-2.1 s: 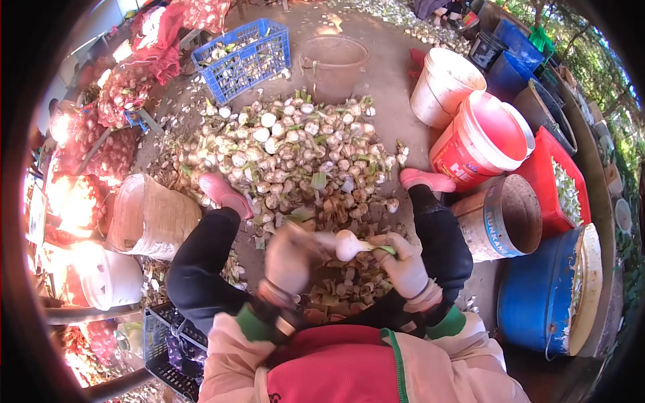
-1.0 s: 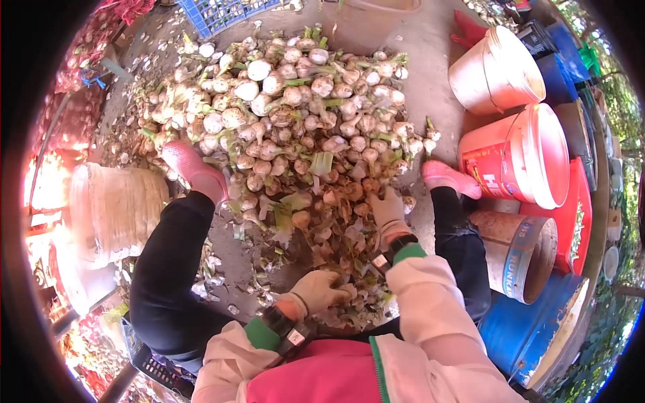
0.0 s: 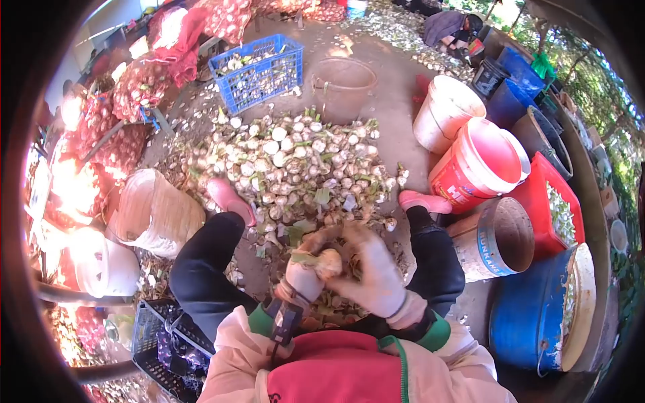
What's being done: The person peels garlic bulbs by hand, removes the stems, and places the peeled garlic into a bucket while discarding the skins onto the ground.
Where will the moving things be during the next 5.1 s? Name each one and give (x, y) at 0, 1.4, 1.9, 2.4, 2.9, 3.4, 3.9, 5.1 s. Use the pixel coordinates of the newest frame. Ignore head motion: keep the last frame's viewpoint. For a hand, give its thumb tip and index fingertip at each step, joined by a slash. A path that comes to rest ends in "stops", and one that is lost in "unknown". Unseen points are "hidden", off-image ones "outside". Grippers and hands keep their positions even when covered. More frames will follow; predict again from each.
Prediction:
garlic bulb with green stem: (328, 264) (347, 242) (332, 261) (350, 247) (459, 229) (374, 249) (486, 216) hidden
garlic bulb with green stem: (390, 224) (390, 224) (390, 224) (390, 224) (390, 224) (390, 224) (390, 224) (355, 240)
left hand: (319, 237)/(338, 232) (326, 257)/(310, 226) (277, 212)/(281, 211) (331, 243)/(330, 241) (350, 269)/(342, 260) (365, 249)/(366, 239) (342, 246)/(343, 245) (320, 235)/(332, 232)
right hand: (339, 267)/(349, 236) (354, 227)/(345, 226) (342, 254)/(329, 242) (365, 234)/(351, 234) (464, 217)/(462, 209) (379, 250)/(380, 230) (405, 204)/(416, 187) (347, 257)/(355, 229)

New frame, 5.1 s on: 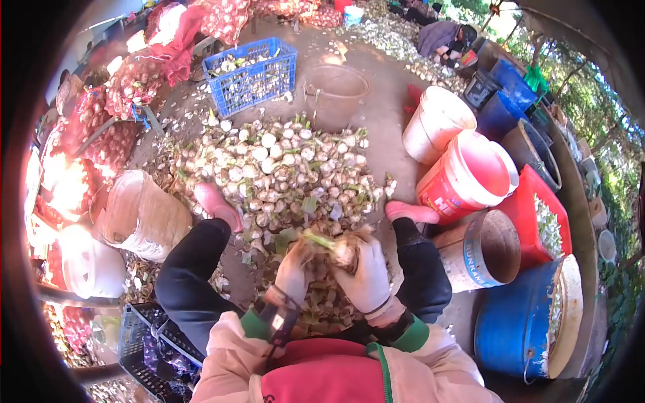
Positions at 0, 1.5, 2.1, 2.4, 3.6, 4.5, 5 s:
garlic bulb with green stem: (342, 251) (339, 268) (331, 266) (315, 283) (469, 219) hidden hidden
left hand: (307, 247)/(319, 243) (291, 237)/(287, 223) (344, 265)/(340, 252) (271, 240)/(279, 247) (338, 270)/(327, 275) (267, 243)/(281, 246) (256, 263)/(272, 272)
right hand: (334, 269)/(342, 243) (356, 273)/(353, 266) (348, 271)/(345, 263) (335, 289)/(332, 278) (393, 205)/(400, 193) (288, 275)/(304, 279) (283, 272)/(272, 250)

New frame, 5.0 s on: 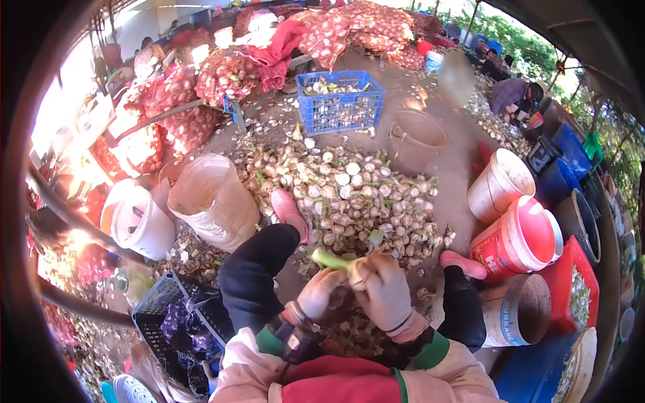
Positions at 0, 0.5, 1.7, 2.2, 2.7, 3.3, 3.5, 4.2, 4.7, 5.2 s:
garlic bulb with thick green stem: (359, 272) (381, 274) (370, 287) (473, 261) hidden hidden hidden hidden hidden hidden
garlic bulb with green stem: hidden hidden hidden hidden hidden (355, 281) (343, 280) (412, 288) (410, 293) (391, 302)
left hand: (339, 272)/(347, 284) (365, 281)/(374, 281) (353, 284)/(357, 269) (372, 318)/(369, 313) (369, 307)/(364, 310) (346, 262)/(359, 268) (336, 263)/(347, 272) (394, 297)/(402, 295) (336, 259)/(349, 257) (348, 267)/(359, 267)
right hand: (361, 285)/(363, 263) (397, 269)/(376, 266) (379, 281)/(373, 271) (482, 260)/(478, 259) (392, 257)/(396, 248) (373, 276)/(379, 283) (373, 303)/(385, 298) (423, 280)/(409, 280) (413, 286)/(402, 282) (404, 303)/(400, 297)

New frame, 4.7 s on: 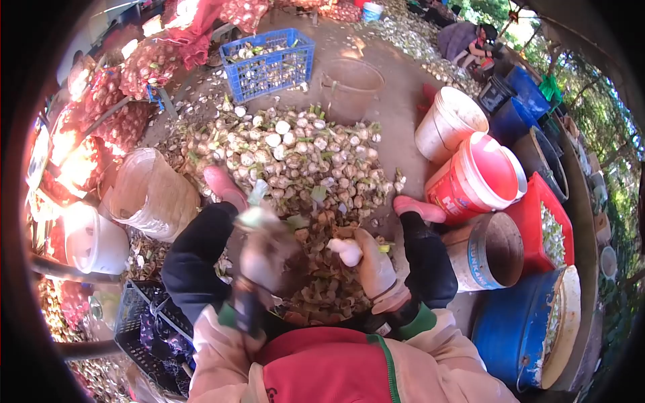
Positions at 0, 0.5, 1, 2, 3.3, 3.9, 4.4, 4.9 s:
garlic bulb with green stem: (350, 252) (333, 264) (497, 239) hidden hidden hidden hidden hidden
garlic bulb with green stem: hidden hidden hidden (300, 242) (350, 255) (325, 257) (360, 254) (548, 203)
left hand: (263, 228)/(276, 223) (277, 234)/(290, 232) (328, 293)/(326, 291) (289, 236)/(297, 231) (291, 235)/(300, 232) (275, 218)/(282, 207) (317, 231)/(324, 229) (343, 276)/(329, 278)
right hand: (351, 244)/(339, 240) (348, 263)/(344, 257) (484, 244)/(490, 241) (314, 244)/(323, 251) (353, 238)/(344, 231) (348, 260)/(344, 254) (376, 262)/(376, 253) (470, 195)/(466, 193)

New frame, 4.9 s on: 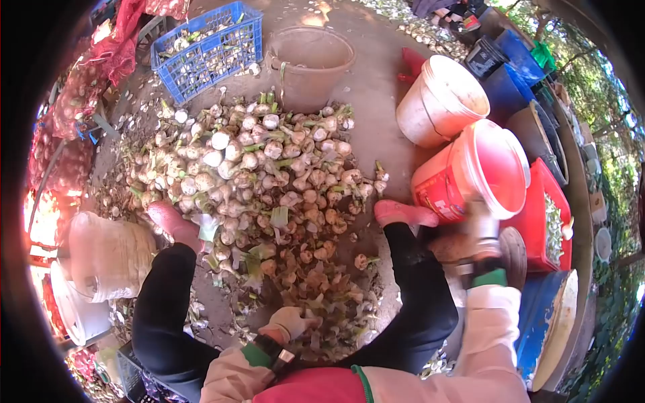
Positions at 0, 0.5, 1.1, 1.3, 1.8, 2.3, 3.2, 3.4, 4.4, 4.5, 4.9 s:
garlic bulb with green stem: hidden (351, 177) (288, 324) (293, 351) (308, 353) (342, 369) (323, 327) (559, 238) hidden hidden hidden
garlic bulb with thin stem: hidden hidden hidden hidden hidden hidden hidden hidden (256, 337) (247, 328) (277, 367)
left hand: (320, 325)/(305, 321) (307, 284)/(312, 286) (274, 307)/(278, 294) (269, 328)/(283, 315) (295, 359)/(301, 350) (231, 336)/(249, 326) (297, 334)/(298, 318) (315, 337)/(313, 325) (241, 311)/(250, 311) (234, 315)/(244, 317) (248, 362)/(262, 365)
right hand: (472, 209)/(467, 206) (350, 180)/(356, 176) (297, 356)/(313, 358) (300, 376)/(308, 348) (304, 366)/(305, 349) (339, 356)/(324, 347) (351, 326)/(349, 319) (541, 250)/(539, 244) (264, 358)/(283, 362) (269, 376)/(287, 378) (280, 374)/(278, 362)

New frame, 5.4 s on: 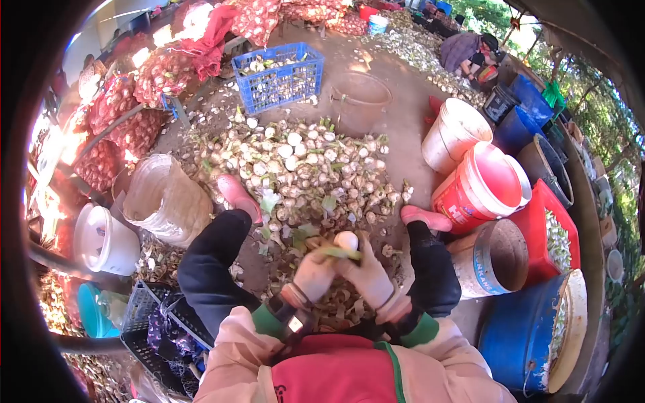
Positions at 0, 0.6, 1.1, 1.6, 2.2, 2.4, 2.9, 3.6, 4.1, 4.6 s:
garlic bulb with thin stem: (346, 242) (342, 260) (352, 272) hidden hidden hidden hidden hidden hidden hidden
garlic bulb with green stem: (388, 250) (388, 250) (388, 250) (388, 250) (323, 265) (318, 263) (358, 251) (362, 261) (351, 250) (415, 261)
left hand: (337, 263)/(345, 260) (323, 249)/(330, 242) (345, 258)/(353, 261) (344, 288)/(335, 285) (310, 234)/(323, 239) (297, 235)/(313, 244) (333, 246)/(345, 246) (335, 261)/(342, 260) (339, 271)/(338, 265) (348, 297)/(350, 289)
right hand: (351, 248)/(346, 245) (356, 261)/(355, 257) (371, 274)/(370, 265) (397, 234)/(404, 232) (340, 248)/(345, 253) (323, 263)/(335, 273) (356, 259)/(364, 237) (368, 251)/(364, 241) (353, 256)/(350, 244) (416, 258)/(417, 254)

